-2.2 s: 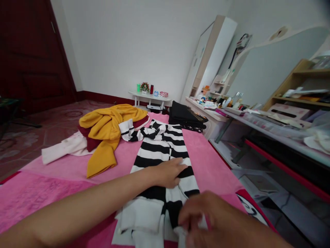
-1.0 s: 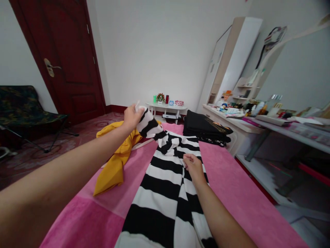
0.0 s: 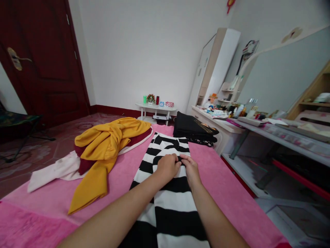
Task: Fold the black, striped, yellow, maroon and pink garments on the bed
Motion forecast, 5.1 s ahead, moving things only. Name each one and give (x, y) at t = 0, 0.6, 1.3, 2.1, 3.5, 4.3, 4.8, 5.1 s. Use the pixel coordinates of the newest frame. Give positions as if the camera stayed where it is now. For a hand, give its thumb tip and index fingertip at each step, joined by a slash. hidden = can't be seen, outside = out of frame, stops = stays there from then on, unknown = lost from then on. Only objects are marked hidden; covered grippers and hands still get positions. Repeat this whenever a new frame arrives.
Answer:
black and white striped sweater: (169, 180) (165, 159) (163, 161) (157, 164) (166, 185) (166, 181) (165, 185) (164, 199)
left hand: (180, 163)/(178, 162) (179, 168)/(178, 169) (187, 176)/(184, 176) (184, 169)/(173, 153) outside (145, 192)/(159, 187) outside outside
right hand: (183, 159)/(180, 156) (179, 139)/(179, 143) (184, 138)/(185, 140) (178, 142)/(181, 136) outside (206, 231)/(188, 213) outside outside

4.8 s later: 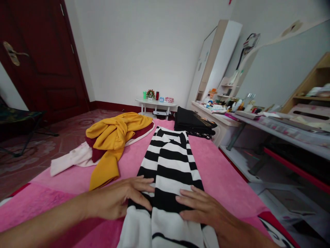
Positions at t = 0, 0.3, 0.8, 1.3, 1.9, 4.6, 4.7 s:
black and white striped sweater: (170, 167) (171, 174) (172, 151) (172, 154) (172, 159) (174, 140) (173, 141)
left hand: (138, 211)/(154, 210) (142, 219)/(145, 221) (159, 133)/(156, 135) (156, 132)/(154, 132) (171, 145)/(172, 142) (156, 145)/(161, 141) (150, 153)/(158, 148)
right hand: (201, 237)/(184, 215) (206, 241)/(192, 230) (188, 134)/(187, 137) (189, 136)/(188, 138) (170, 148)/(167, 139) (194, 150)/(190, 145) (197, 160)/(190, 154)

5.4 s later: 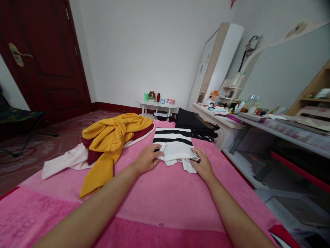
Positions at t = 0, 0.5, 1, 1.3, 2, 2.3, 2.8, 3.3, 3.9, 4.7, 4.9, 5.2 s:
left hand: (160, 160)/(165, 155) (174, 162)/(179, 155) (185, 151)/(186, 147) (176, 143)/(176, 143) (177, 143)/(176, 144) (179, 145)/(177, 144) (180, 145)/(180, 144) (182, 144)/(184, 142) (186, 158)/(186, 161) (171, 154)/(169, 144) (164, 146)/(165, 143) (158, 145)/(153, 140)
right hand: (193, 160)/(192, 150) (198, 159)/(197, 151) (197, 162)/(195, 148) (196, 167)/(190, 161) (191, 152)/(190, 155) (189, 155)/(191, 152) (189, 156)/(187, 156) (185, 154)/(188, 153) (188, 144)/(184, 140) (186, 152)/(183, 146) (189, 150)/(190, 145) (191, 149)/(197, 147)

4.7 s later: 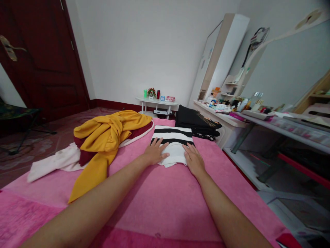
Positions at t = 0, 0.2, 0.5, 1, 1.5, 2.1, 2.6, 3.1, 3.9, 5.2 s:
black and white striped sweater: (173, 143) (173, 143) (173, 144) (173, 141) (171, 135) (192, 108) (194, 113) (194, 113) (197, 114) (197, 116)
left hand: (169, 154)/(168, 143) (162, 146)/(164, 142) (156, 144)/(151, 139) (161, 147)/(162, 140) (169, 153)/(172, 155) (161, 142)/(161, 151) (166, 147)/(165, 155) (166, 151)/(167, 155) (164, 153)/(167, 155) (160, 153)/(165, 153)
right hand: (186, 152)/(183, 145) (189, 150)/(191, 145) (192, 149)/(197, 146) (181, 143)/(186, 136) (169, 143)/(173, 138) (205, 109)/(204, 106) (199, 122)/(200, 113) (197, 121)/(197, 116) (178, 112)/(180, 110) (167, 154)/(163, 153)

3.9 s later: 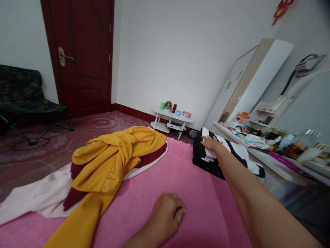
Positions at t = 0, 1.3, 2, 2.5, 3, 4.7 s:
black and white striped sweater: (227, 148) (231, 155) stops
yellow long-sleeved top: (111, 157) (111, 157) (115, 158) (119, 156) (154, 203) (172, 223)
left hand: (181, 210)/(185, 215) (175, 208)/(182, 208) (111, 154)/(109, 137) (117, 151)/(113, 139) outside unknown
right hand: (201, 139)/(202, 136) (186, 213)/(179, 208) (186, 213)/(180, 211) (187, 215)/(179, 211) (212, 207)/(201, 201) (188, 245)/(185, 211)

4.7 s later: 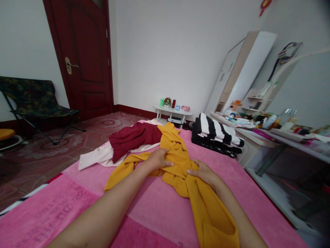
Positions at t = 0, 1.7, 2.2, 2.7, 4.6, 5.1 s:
yellow long-sleeved top: (178, 165) (179, 158) (157, 175) (169, 180) (198, 191) (251, 156)
right hand: (188, 170)/(186, 160) (202, 172)/(200, 170) (169, 162)/(168, 154) (215, 156)/(215, 159) (243, 198)/(249, 199) unknown

